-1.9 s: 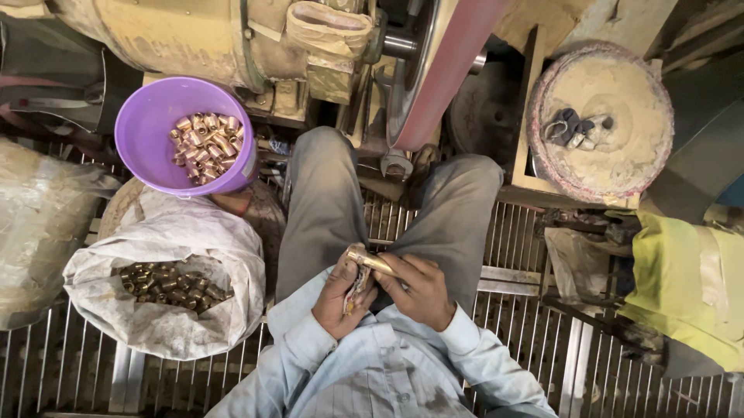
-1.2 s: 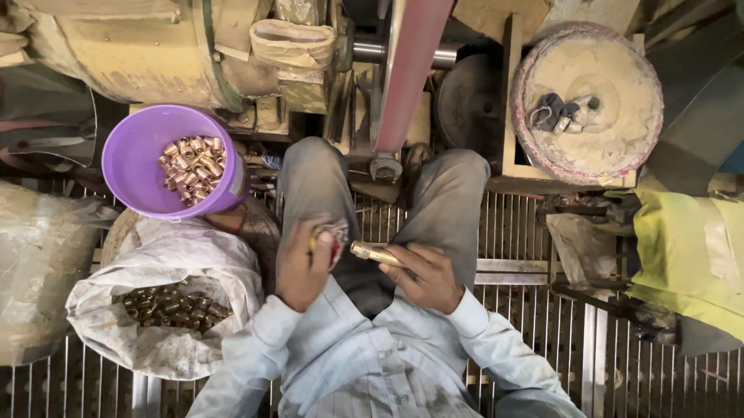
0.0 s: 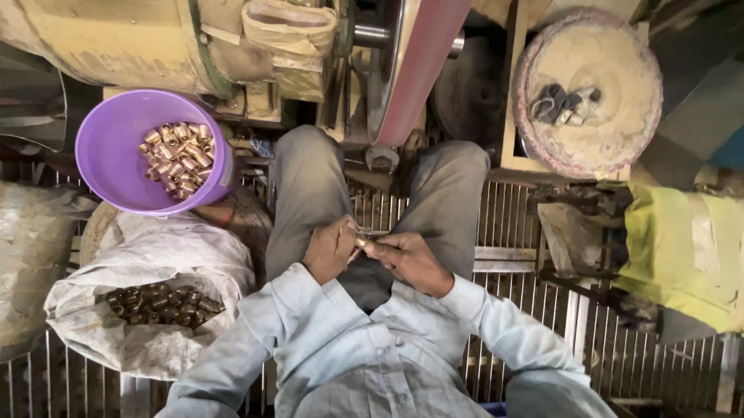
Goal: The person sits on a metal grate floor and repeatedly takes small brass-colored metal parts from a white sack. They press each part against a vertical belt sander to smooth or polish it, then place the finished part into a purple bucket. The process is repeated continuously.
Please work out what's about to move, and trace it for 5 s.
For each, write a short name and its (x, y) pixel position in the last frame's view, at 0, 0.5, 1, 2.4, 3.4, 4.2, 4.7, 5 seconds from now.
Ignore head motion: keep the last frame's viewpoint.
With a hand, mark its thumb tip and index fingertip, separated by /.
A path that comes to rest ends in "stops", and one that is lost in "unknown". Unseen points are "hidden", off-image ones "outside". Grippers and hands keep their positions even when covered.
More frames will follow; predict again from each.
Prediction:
brass holding rod: (373, 245) (406, 241) (412, 223) (405, 147) (399, 148) (405, 162) (407, 165) (402, 151)
small brass fitting: (360, 242) (373, 233) (378, 216) (384, 146) (383, 145) (382, 159) (384, 163) (383, 150)
small yellow tool with rag: (353, 245) (354, 235) (367, 221) (376, 152) (376, 153) (373, 164) (375, 168) (373, 155)
left hand: (350, 220)/(354, 234) (356, 236)/(361, 217) (374, 227)/(379, 207) (386, 151)/(392, 151) (386, 151)/(392, 152) (384, 168)/(392, 158) (386, 173)/(394, 161) (385, 158)/(392, 159)
right hand: (372, 246)/(374, 256) (400, 251)/(399, 240) (408, 231)/(410, 214) (410, 152)/(410, 139) (412, 145)/(416, 160) (415, 156)/(412, 171) (413, 175)/(416, 156) (411, 159)/(413, 144)

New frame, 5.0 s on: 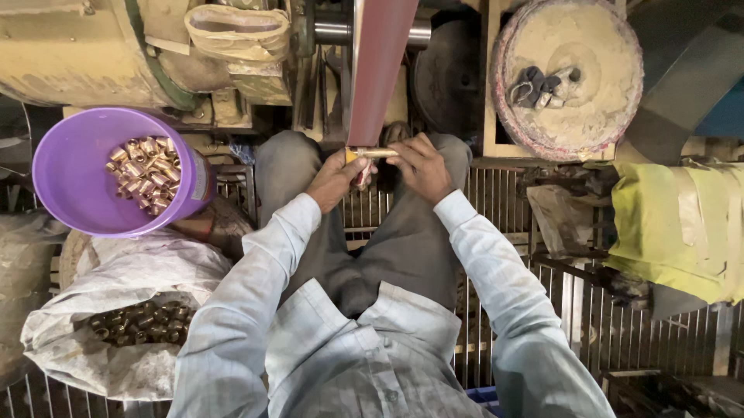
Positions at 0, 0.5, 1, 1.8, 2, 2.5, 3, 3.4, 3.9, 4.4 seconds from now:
brass holding rod: (380, 152) (379, 151) (376, 154) (376, 153) (377, 153) (384, 152) (393, 245) (395, 264) (381, 176) (375, 149)
small brass fitting: (362, 152) (359, 152) (357, 153) (358, 152) (358, 153) (357, 152) (365, 241) (368, 262) (354, 174) (355, 149)
small yellow tool with rag: (352, 158) (351, 158) (351, 160) (351, 158) (350, 159) (348, 157) (353, 240) (355, 263) (345, 180) (346, 155)
left hand: (364, 160)/(372, 160) (362, 157)/(368, 157) (362, 159)/(369, 156) (362, 158)/(369, 157) (362, 158)/(368, 156) (361, 158)/(367, 158) (367, 254)/(375, 220) (367, 274)/(380, 237) (359, 184)/(367, 169) (358, 156)/(366, 157)
right hand: (390, 160)/(390, 144) (387, 156)/(388, 144) (387, 153)/(388, 148) (386, 146)/(391, 164) (386, 143)/(392, 164) (383, 144)/(393, 170) (401, 257)/(404, 230) (406, 268)/(415, 254) (389, 184)/(392, 168) (386, 155)/(387, 140)

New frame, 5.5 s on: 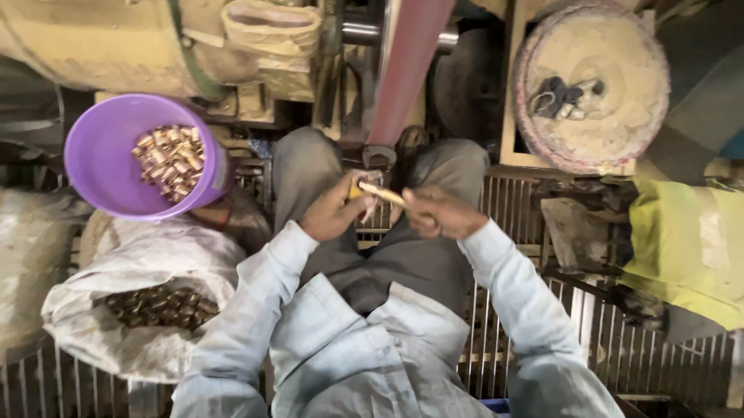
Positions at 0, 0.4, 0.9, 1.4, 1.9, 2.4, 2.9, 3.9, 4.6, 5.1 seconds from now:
brass holding rod: (389, 196) (334, 273) (308, 266) (316, 271) (327, 280) (324, 278) (335, 272) (327, 270) (323, 274) (320, 276)
small brass fitting: (366, 186) (317, 262) hidden hidden hidden hidden hidden hidden hidden hidden
small yellow tool with rag: (357, 192) (298, 252) (193, 225) (77, 195) (98, 265) (115, 323) (130, 373) hidden hidden hidden
white sack of brass parts: (144, 302) (144, 302) (144, 302) (144, 302) (144, 302) (163, 293) (160, 297) (161, 300) (156, 305) (156, 305)
left hand: (368, 199)/(375, 179) (317, 250)/(326, 247) (121, 200)/(121, 197) (49, 197)/(71, 195) (214, 284)/(204, 283) (220, 285)/(211, 282) (134, 348)/(129, 367) (188, 358)/(201, 350) (178, 278)/(160, 270) (185, 282)/(176, 271)
right hand: (409, 193)/(404, 218) (341, 271)/(343, 295) (318, 280)/(337, 284) (325, 284)/(326, 291) (326, 296)/(328, 292) (325, 294)/(334, 294) (324, 292)/(326, 285) (321, 291)/(325, 290) (315, 290)/(320, 287) (313, 292)/(319, 289)

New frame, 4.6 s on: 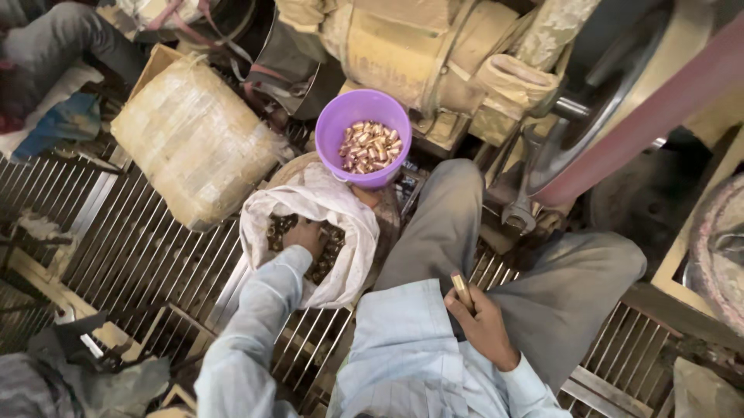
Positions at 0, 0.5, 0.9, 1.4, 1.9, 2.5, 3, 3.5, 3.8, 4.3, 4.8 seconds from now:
brass holding rod: (462, 290) (458, 290) (454, 291) (461, 289) (495, 282) (514, 308) (529, 300) (532, 302) (524, 298) (514, 310) (540, 309)
small brass fitting: hidden hidden hidden (337, 244) (479, 286) (501, 294) (509, 280) (514, 284) (511, 286) (508, 298) (522, 287)
small yellow tool with rag: hidden hidden hidden (319, 260) (449, 303) (477, 298) (486, 288) (492, 297) (487, 290) (497, 306) (482, 272)
left hand: (328, 234)/(320, 221) (326, 240)/(324, 229) (329, 239)/(322, 232) (336, 249)/(334, 243) (465, 299)/(472, 276) (497, 303)/(504, 290) (498, 271)/(509, 275) (504, 283)/(518, 281) (506, 274)/(508, 285) (509, 283)/(510, 290) (484, 247)/(486, 251)
right hand: (449, 299)/(451, 300) (447, 299)/(450, 301) (444, 298)/(447, 300) (440, 296)/(443, 294) (472, 293)/(468, 290) (503, 311)/(512, 300) (529, 313)/(540, 299) (531, 315)/(542, 301) (525, 314)/(537, 298) (519, 320)/(505, 323) (534, 318)/(547, 304)

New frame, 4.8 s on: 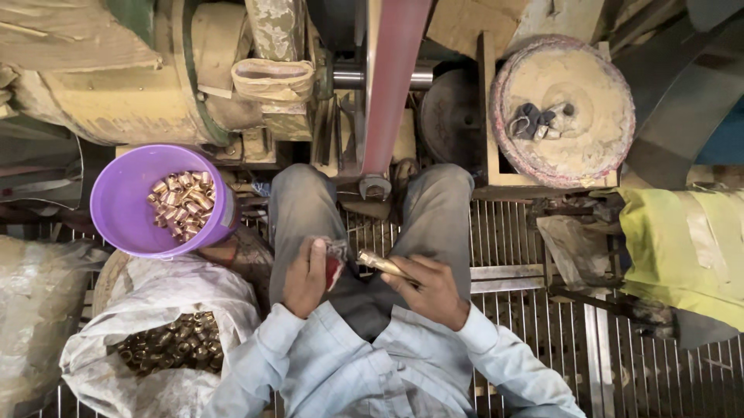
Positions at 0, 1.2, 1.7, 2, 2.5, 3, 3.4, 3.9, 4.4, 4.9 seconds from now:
brass holding rod: (388, 267) (387, 279) (399, 263) (413, 259) (408, 217) (405, 177) (405, 175) (405, 175) (401, 174) (394, 175)
small brass fitting: (365, 258) (369, 270) (374, 252) (381, 251) (381, 214) (383, 178) (384, 176) (381, 175) stops
small yellow tool with rag: (332, 261) (360, 264) (353, 261) (360, 252) (368, 218) (373, 185) stops
left hand: (318, 239)/(328, 238) (360, 251)/(365, 258) (343, 240)/(358, 241) (368, 265)/(366, 238) (380, 223)/(386, 207) (385, 185)/(391, 183) (384, 182)/(390, 183) (383, 178)/(389, 184) (383, 182)/(389, 180) (381, 180)/(386, 186)
right hand: (387, 278)/(391, 259) (382, 273)/(380, 287) (392, 274)/(389, 265) (404, 269)/(405, 254) (407, 227)/(407, 208) (405, 184)/(405, 168) (404, 179)/(404, 166) (403, 179)/(402, 170) (404, 179)/(402, 166) (401, 171)/(409, 181)

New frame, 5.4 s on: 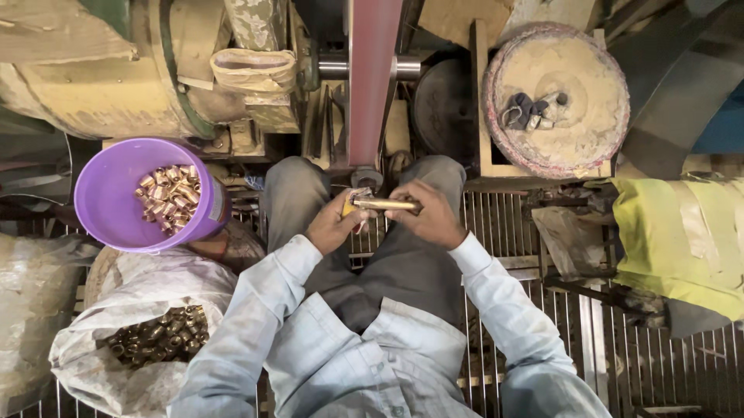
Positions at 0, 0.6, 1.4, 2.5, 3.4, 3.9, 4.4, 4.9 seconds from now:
brass holding rod: (394, 204) (378, 168) (376, 169) (379, 183) (377, 168) (373, 170) (379, 171) (383, 169)
small brass fitting: (362, 202) (362, 169) (363, 168) (363, 182) (359, 169) stops
small yellow tool with rag: (351, 208) (354, 177) (356, 175) (354, 187) (353, 177) stops
left hand: (364, 213)/(369, 195) (367, 175)/(374, 174) (368, 173)/(372, 173) (368, 192)/(373, 173) (366, 177)/(371, 175) stops
right hand: (392, 213)/(396, 198) (386, 175)/(387, 163) (387, 165)/(394, 172) (394, 181)/(394, 185) (383, 174)/(385, 160) (384, 168)/(393, 173) (379, 161)/(383, 183) (384, 176)/(386, 162)

